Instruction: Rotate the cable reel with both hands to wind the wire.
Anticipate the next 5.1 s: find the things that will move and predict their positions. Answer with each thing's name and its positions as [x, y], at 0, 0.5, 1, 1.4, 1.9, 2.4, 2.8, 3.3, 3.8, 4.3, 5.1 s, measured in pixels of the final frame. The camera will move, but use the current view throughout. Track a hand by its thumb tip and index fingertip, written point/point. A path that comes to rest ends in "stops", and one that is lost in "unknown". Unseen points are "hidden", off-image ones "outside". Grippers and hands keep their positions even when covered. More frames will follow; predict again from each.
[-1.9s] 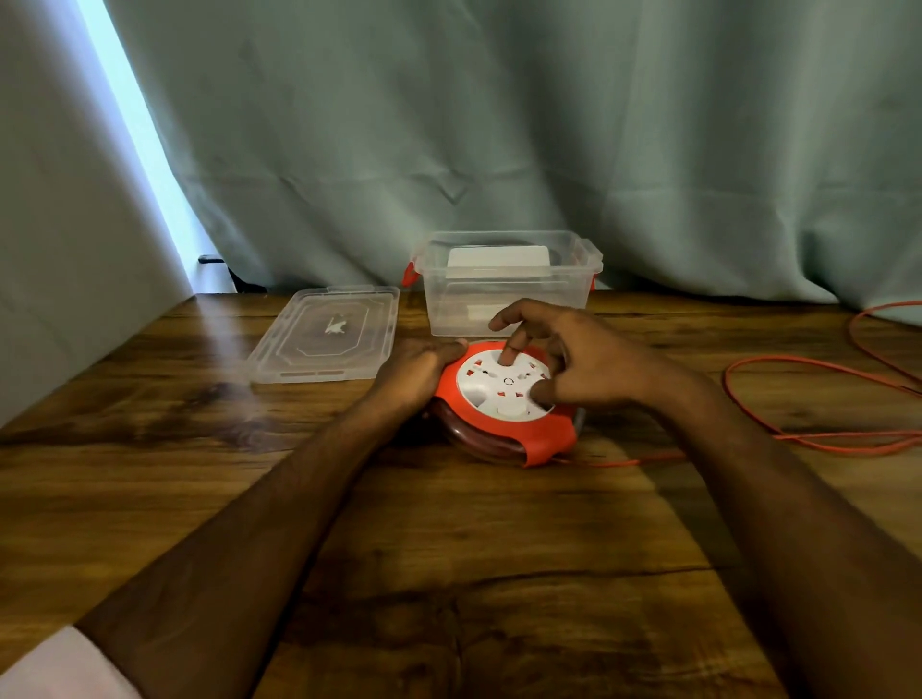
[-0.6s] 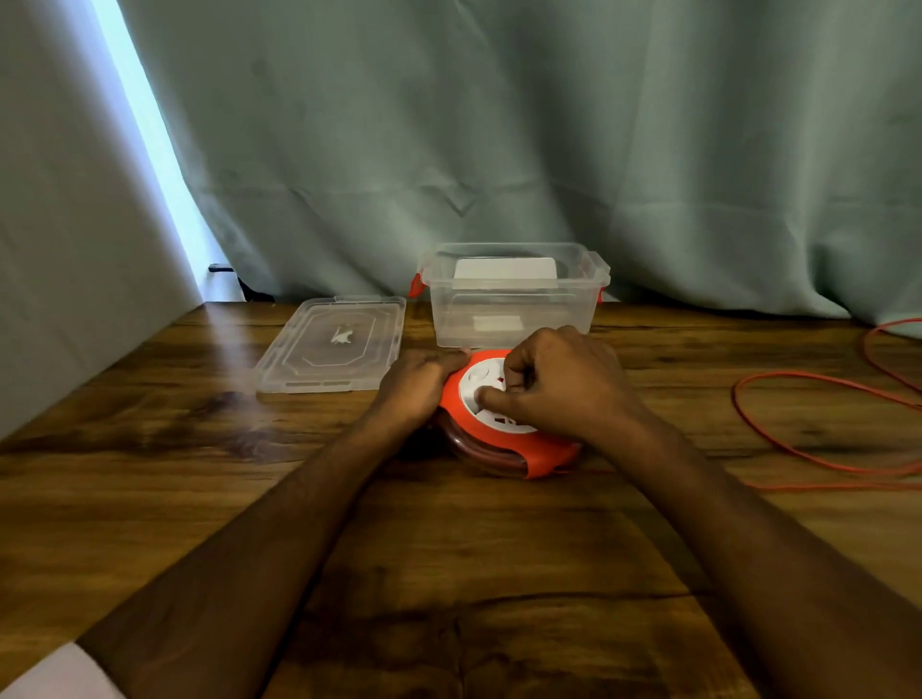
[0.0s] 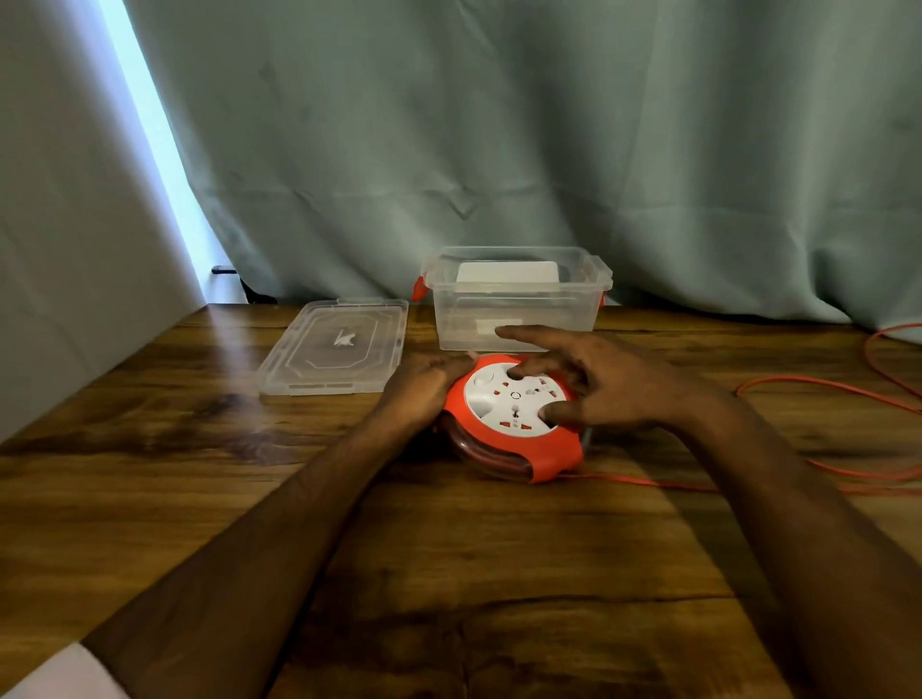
left hand: [473, 348]/[485, 370] [469, 348]/[482, 371] [474, 349]/[485, 368] [473, 352]/[484, 372] [478, 353]/[487, 373] [477, 350]/[488, 371] [476, 353]/[489, 378] [485, 357]/[493, 386] [483, 356]/[487, 388] [480, 354]/[493, 377] [486, 357]/[490, 391]
right hand: [540, 419]/[500, 323] [495, 417]/[513, 374] [504, 392]/[544, 392] [539, 407]/[527, 369] [538, 420]/[540, 373] [483, 413]/[549, 405] [525, 403]/[504, 368] [548, 430]/[497, 316] [512, 439]/[502, 356] [481, 405]/[510, 407] [521, 420]/[521, 355]

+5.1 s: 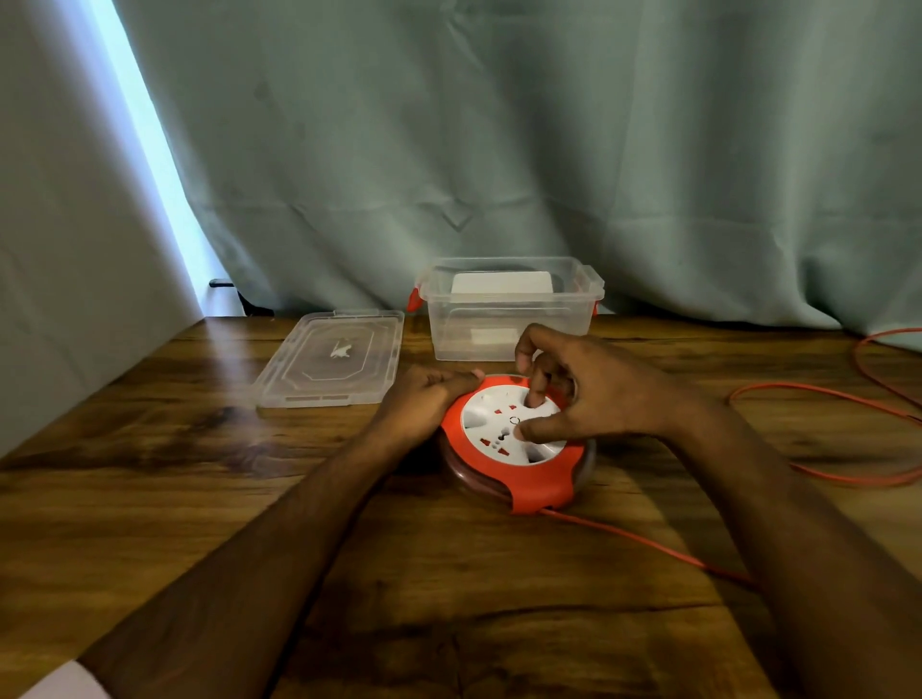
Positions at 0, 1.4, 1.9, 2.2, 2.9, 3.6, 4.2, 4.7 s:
left hand: [481, 368]/[485, 402] [471, 367]/[482, 392] [471, 366]/[482, 390] [472, 364]/[484, 381] [471, 365]/[483, 391] stops
right hand: [515, 431]/[514, 366] [534, 436]/[490, 350] [501, 446]/[526, 408] [461, 421]/[517, 432] [532, 440]/[511, 368] [489, 437]/[546, 421] [533, 434]/[495, 384] [536, 440]/[500, 354]

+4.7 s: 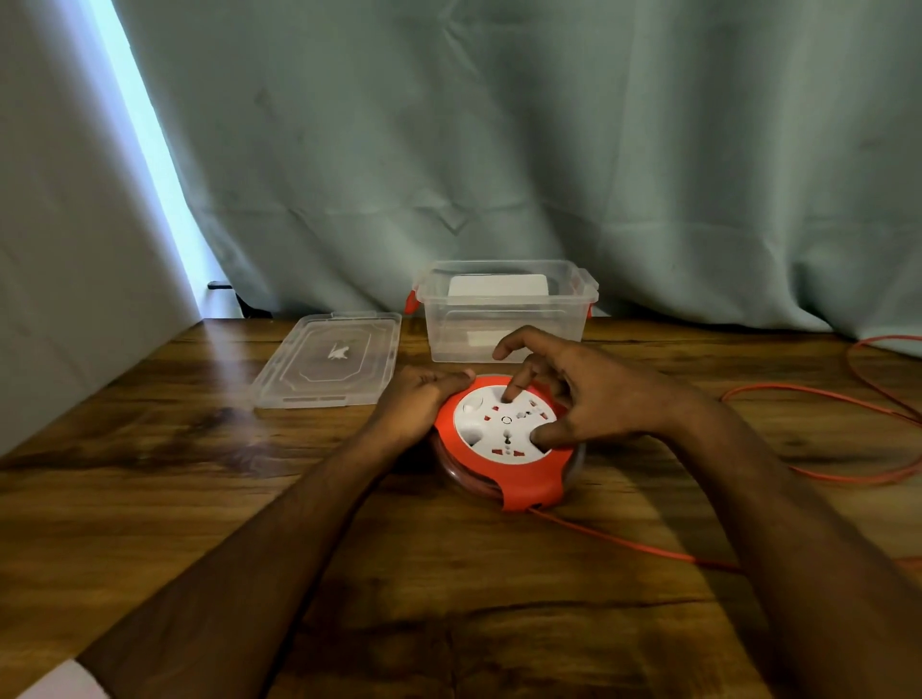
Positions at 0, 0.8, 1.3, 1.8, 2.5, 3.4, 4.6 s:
right hand: [531, 441]/[496, 356] [472, 426]/[517, 430] [542, 440]/[498, 363] [531, 444]/[490, 351] [496, 451]/[518, 405] [539, 434]/[493, 351] [481, 434]/[539, 424]

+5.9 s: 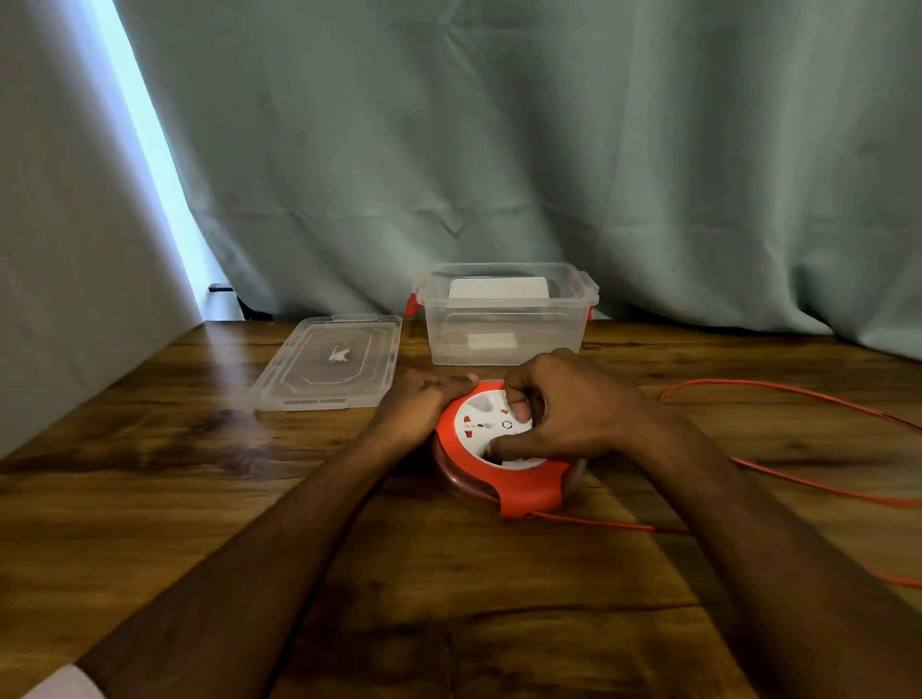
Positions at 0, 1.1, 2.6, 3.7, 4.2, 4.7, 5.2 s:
right hand: [484, 447]/[524, 417] [537, 444]/[532, 398] [534, 444]/[492, 346] [528, 429]/[493, 373] [540, 443]/[492, 362] [520, 458]/[511, 374] [491, 454]/[523, 412]

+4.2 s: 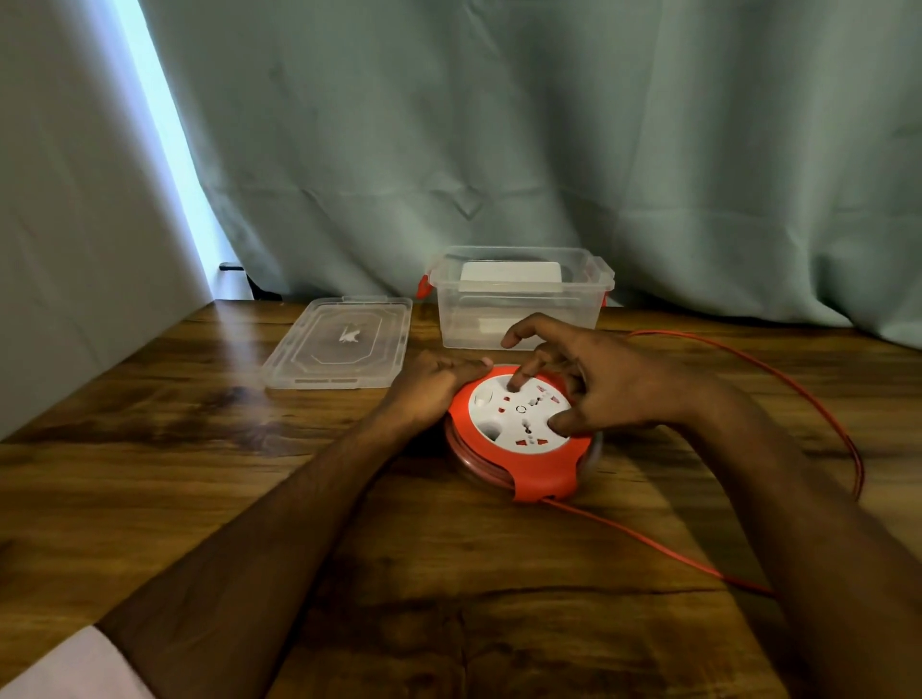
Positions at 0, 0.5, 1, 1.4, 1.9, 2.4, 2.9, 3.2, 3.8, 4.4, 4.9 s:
left hand: [488, 358]/[489, 391] [487, 356]/[492, 387] [486, 359]/[490, 387] [448, 342]/[459, 361] [447, 343]/[458, 376] [473, 346]/[472, 361] [493, 358]/[467, 348] [493, 357]/[462, 343] [494, 353]/[458, 333] [488, 358]/[464, 334] [488, 367]/[497, 370]
right hand: [551, 427]/[505, 344] [531, 441]/[525, 356] [502, 436]/[535, 395] [488, 421]/[539, 413] [488, 415]/[542, 404] [513, 402]/[511, 378] [543, 428]/[523, 363] [526, 435]/[529, 366] [486, 417]/[542, 412] [544, 418]/[497, 327] [540, 444]/[507, 341]

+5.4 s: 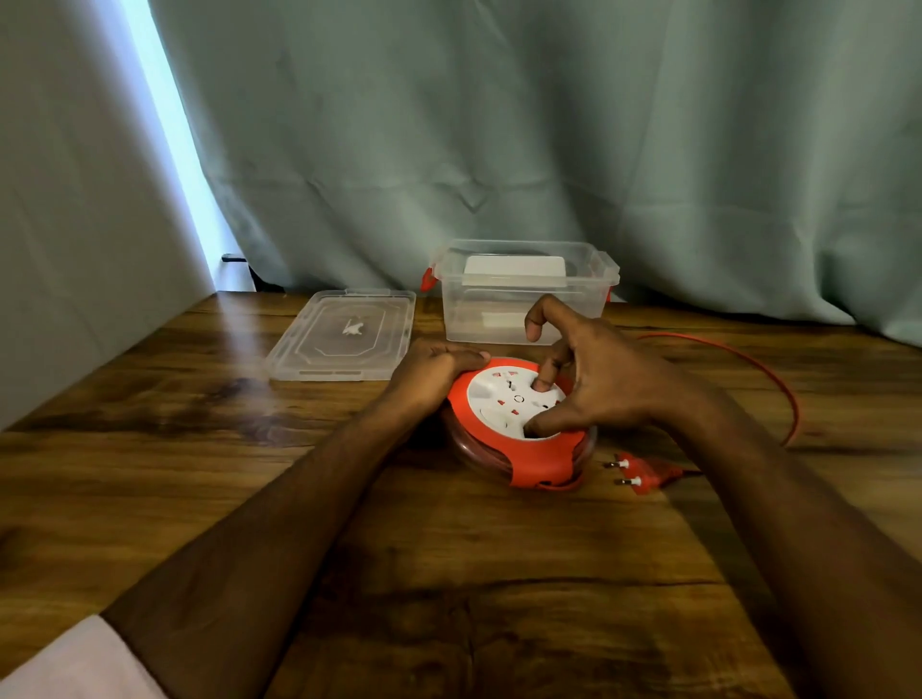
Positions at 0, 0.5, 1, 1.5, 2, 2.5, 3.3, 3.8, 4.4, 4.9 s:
right hand: [525, 428]/[526, 340] [538, 435]/[510, 351] [514, 438]/[523, 350] [468, 410]/[525, 406] [544, 418]/[511, 368] [526, 430]/[511, 348] [489, 423]/[546, 405] [480, 394]/[513, 386] [519, 443]/[503, 365] [475, 427]/[534, 414]

